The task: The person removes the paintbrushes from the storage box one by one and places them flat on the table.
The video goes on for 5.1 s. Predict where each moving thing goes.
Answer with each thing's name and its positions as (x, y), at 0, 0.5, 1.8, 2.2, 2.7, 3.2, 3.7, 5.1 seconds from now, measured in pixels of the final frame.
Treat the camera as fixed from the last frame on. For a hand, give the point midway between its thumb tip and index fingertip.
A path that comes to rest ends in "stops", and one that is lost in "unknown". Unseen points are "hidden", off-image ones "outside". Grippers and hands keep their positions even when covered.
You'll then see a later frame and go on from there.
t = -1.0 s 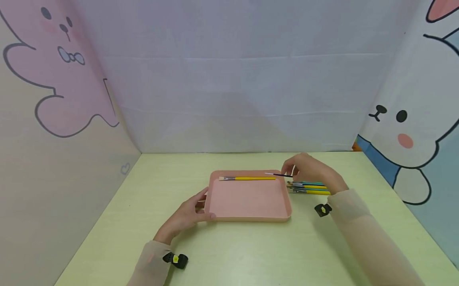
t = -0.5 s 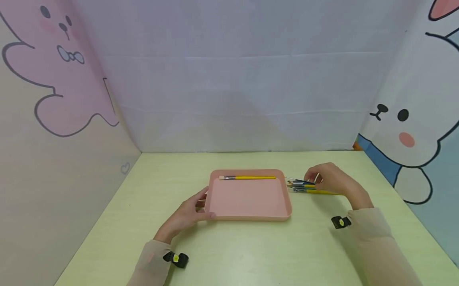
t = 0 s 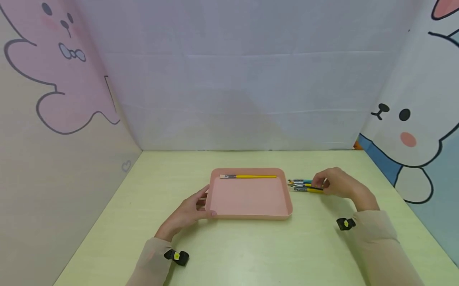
thin black paintbrush: (316, 189) (318, 192) (324, 200) stops
right hand: (318, 189) (320, 193) (318, 191) (319, 189) (312, 182) (293, 179) (272, 170) (244, 180)

